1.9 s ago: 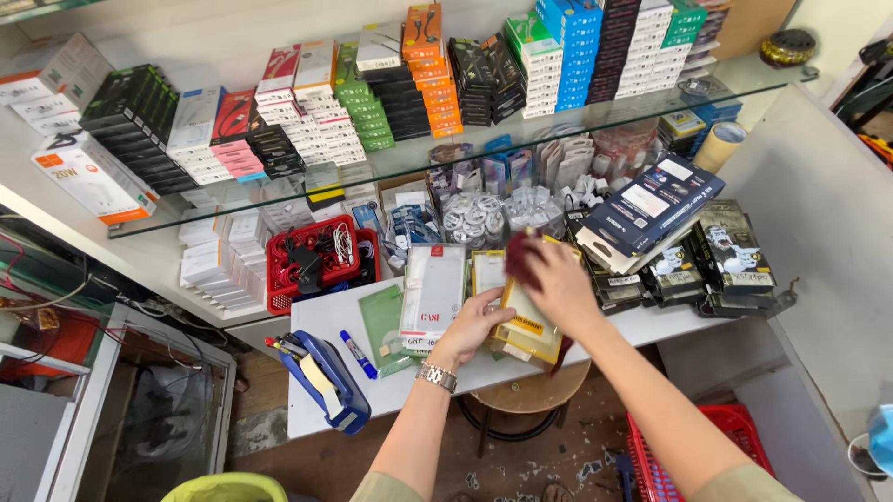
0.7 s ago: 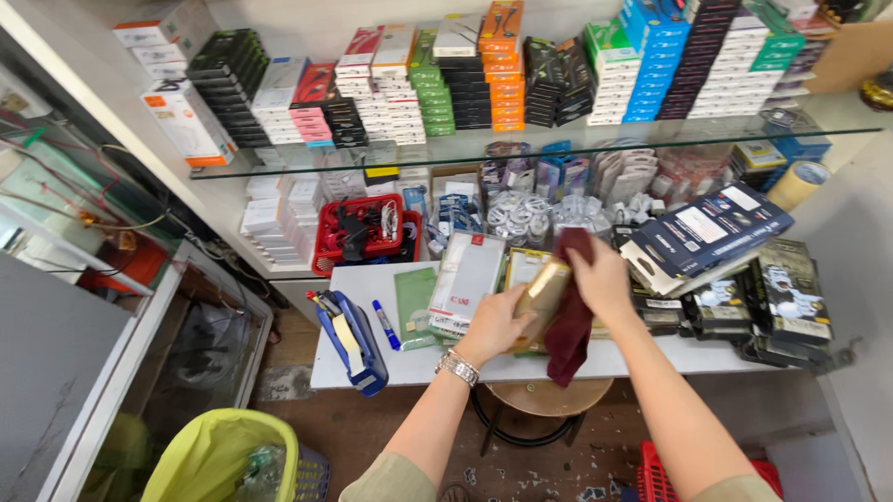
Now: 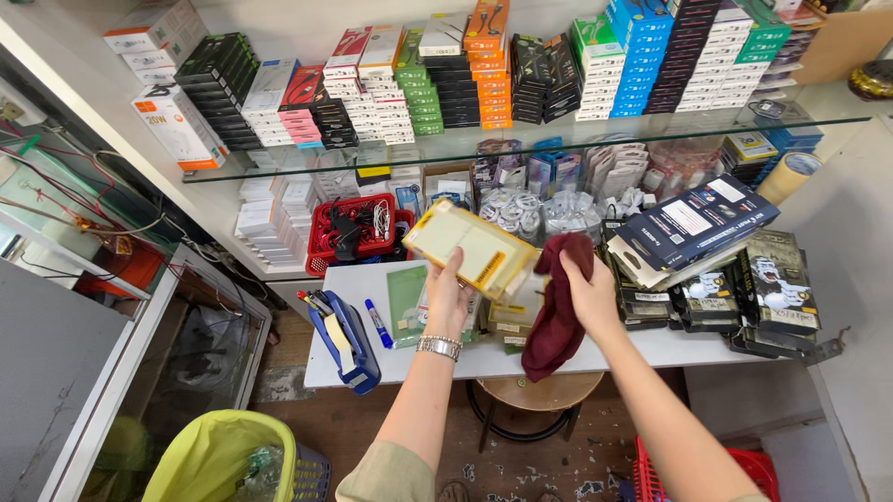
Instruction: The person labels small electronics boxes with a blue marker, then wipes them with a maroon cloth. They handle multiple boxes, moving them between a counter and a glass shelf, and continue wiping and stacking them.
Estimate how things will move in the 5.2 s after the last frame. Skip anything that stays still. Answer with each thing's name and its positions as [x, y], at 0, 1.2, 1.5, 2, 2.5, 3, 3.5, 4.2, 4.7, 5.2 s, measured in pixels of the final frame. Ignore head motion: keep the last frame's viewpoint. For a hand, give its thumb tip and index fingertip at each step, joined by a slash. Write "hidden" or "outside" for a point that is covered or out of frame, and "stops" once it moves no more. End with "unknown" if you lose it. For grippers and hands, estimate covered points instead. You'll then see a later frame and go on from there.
maroon cloth: [557, 310] [559, 334] [578, 339] [634, 367] [655, 362] [667, 364] [590, 316] [573, 272] [528, 271] [574, 337]
yellow phone case packs: [470, 251] [524, 262] [512, 259] [523, 287] [514, 295] stops
yellow phone case packs: [519, 304] [519, 304] [519, 304] [519, 304] [519, 304] [596, 280] [581, 273] [551, 317] [514, 256] [508, 257]
left hand: [458, 251]/[454, 243] [502, 258]/[511, 252] [495, 255]/[500, 253] [510, 280]/[509, 243] [595, 302]/[580, 273] [584, 295]/[556, 295] [570, 305]/[567, 302] [532, 321]/[540, 310] [508, 277]/[510, 269] [489, 267]/[498, 263]
right hand: [560, 254]/[559, 252] [567, 251]/[546, 253] [566, 271]/[559, 277] [643, 309]/[636, 318] [649, 314]/[643, 324] [660, 317]/[650, 330] [591, 326]/[595, 308] [561, 289]/[570, 266] [524, 294]/[529, 271] [580, 298]/[585, 279]

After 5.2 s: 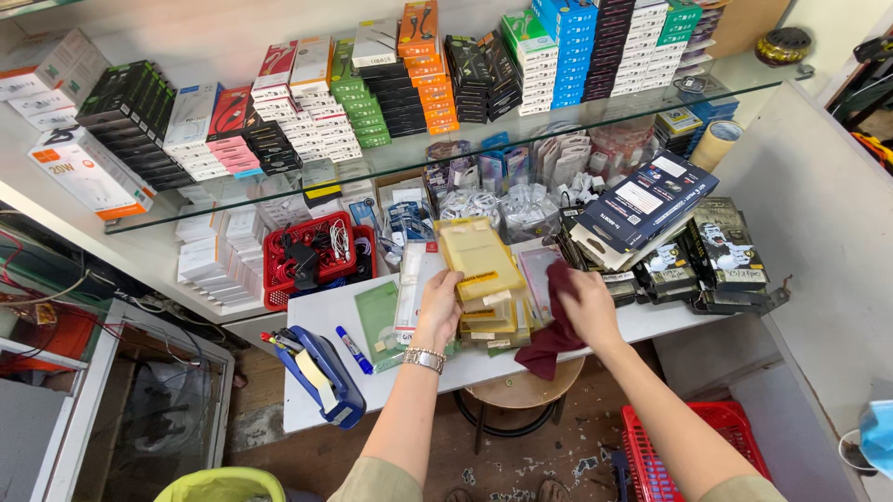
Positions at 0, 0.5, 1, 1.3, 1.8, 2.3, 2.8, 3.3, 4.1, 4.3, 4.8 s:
maroon cloth: [555, 328] [537, 332] [583, 313] [575, 310] [588, 314] [666, 326] [650, 305] [615, 282] [522, 287] [531, 279] [565, 303]
yellow phone case packs: [479, 261] [497, 253] [492, 280] [500, 286] [486, 276] stops
pink-edged clear phone case pack: [537, 275] [537, 275] [537, 275] [537, 275] [537, 275] [537, 275] [555, 272] [558, 267] [518, 247] [511, 277] [526, 295]
left hand: [460, 272]/[469, 267] [483, 280]/[481, 281] [475, 291]/[463, 282] [488, 283]/[482, 269] [576, 284]/[567, 270] [547, 299]/[530, 294] [546, 283]/[539, 293] [550, 295]/[552, 298] [502, 287]/[507, 269] [505, 307]/[509, 290] [509, 298]/[512, 295]
right hand: [554, 289]/[555, 269] [540, 271]/[529, 271] [546, 263]/[550, 269] [538, 263]/[544, 269] [589, 257]/[570, 265] [653, 300]/[642, 298] [654, 288]/[645, 289] [590, 312]/[600, 291] [521, 295]/[531, 257] [510, 279]/[524, 248] [571, 250]/[552, 251]

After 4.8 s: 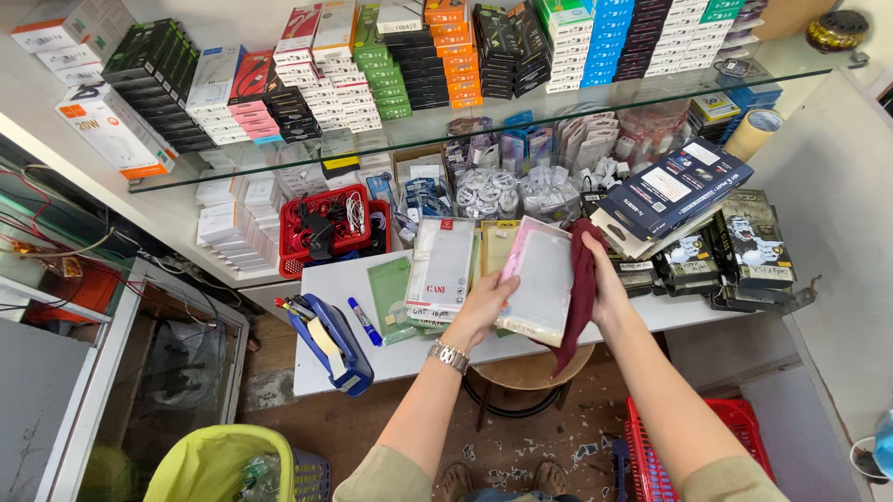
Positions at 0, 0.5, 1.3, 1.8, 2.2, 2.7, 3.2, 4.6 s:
maroon cloth: [579, 290] [556, 305] [532, 282] [564, 316] [564, 304] stops
pink-edged clear phone case pack: [539, 280] [525, 250] [498, 246] [507, 256] [504, 270] [504, 251] stops
left hand: [521, 282]/[524, 280] [510, 257]/[480, 255] [492, 252]/[486, 255] [494, 257]/[480, 261] [443, 264]/[429, 256] [402, 293]/[417, 289] [396, 289]/[400, 288] [326, 386]/[314, 348]
right hand: [588, 236]/[568, 237] [575, 237]/[540, 231] [527, 255]/[551, 234] [530, 267]/[527, 263] [525, 270]/[538, 259] [521, 269]/[524, 255] [483, 256]/[488, 226] [353, 374]/[367, 377]

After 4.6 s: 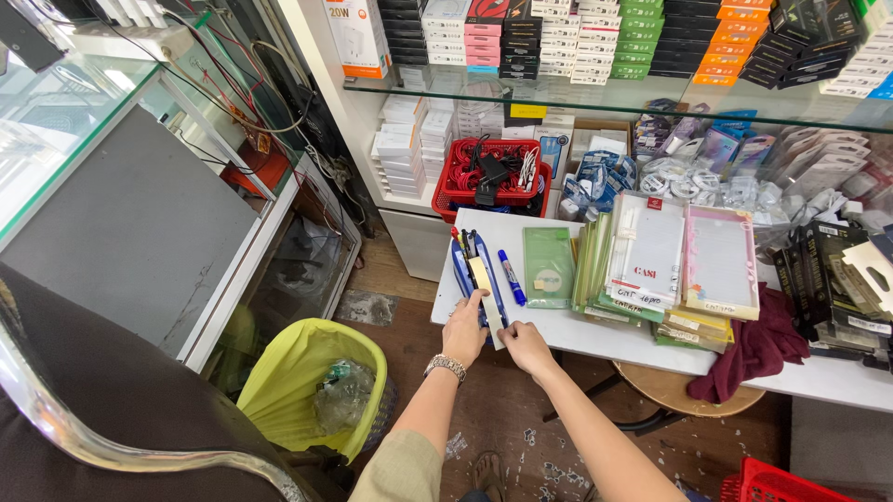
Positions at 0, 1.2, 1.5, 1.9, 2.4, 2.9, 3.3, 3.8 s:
piece of masking tape: [495, 329] [494, 348] [529, 352] [660, 345] [779, 335] [720, 314] [714, 314] [692, 313]
left hand: [484, 332]/[485, 293] [483, 329]/[494, 315] [506, 314]/[510, 308] [662, 330]/[656, 329] [676, 330]/[676, 330] [667, 318]/[664, 319] [676, 323]/[668, 317] [679, 311]/[667, 314]
right hand: [500, 331]/[508, 339] [499, 349]/[495, 353] [533, 345]/[531, 353] [670, 354]/[665, 347] [796, 340]/[789, 342] [727, 312]/[730, 312] [719, 312]/[727, 313] [717, 314]/[732, 313]

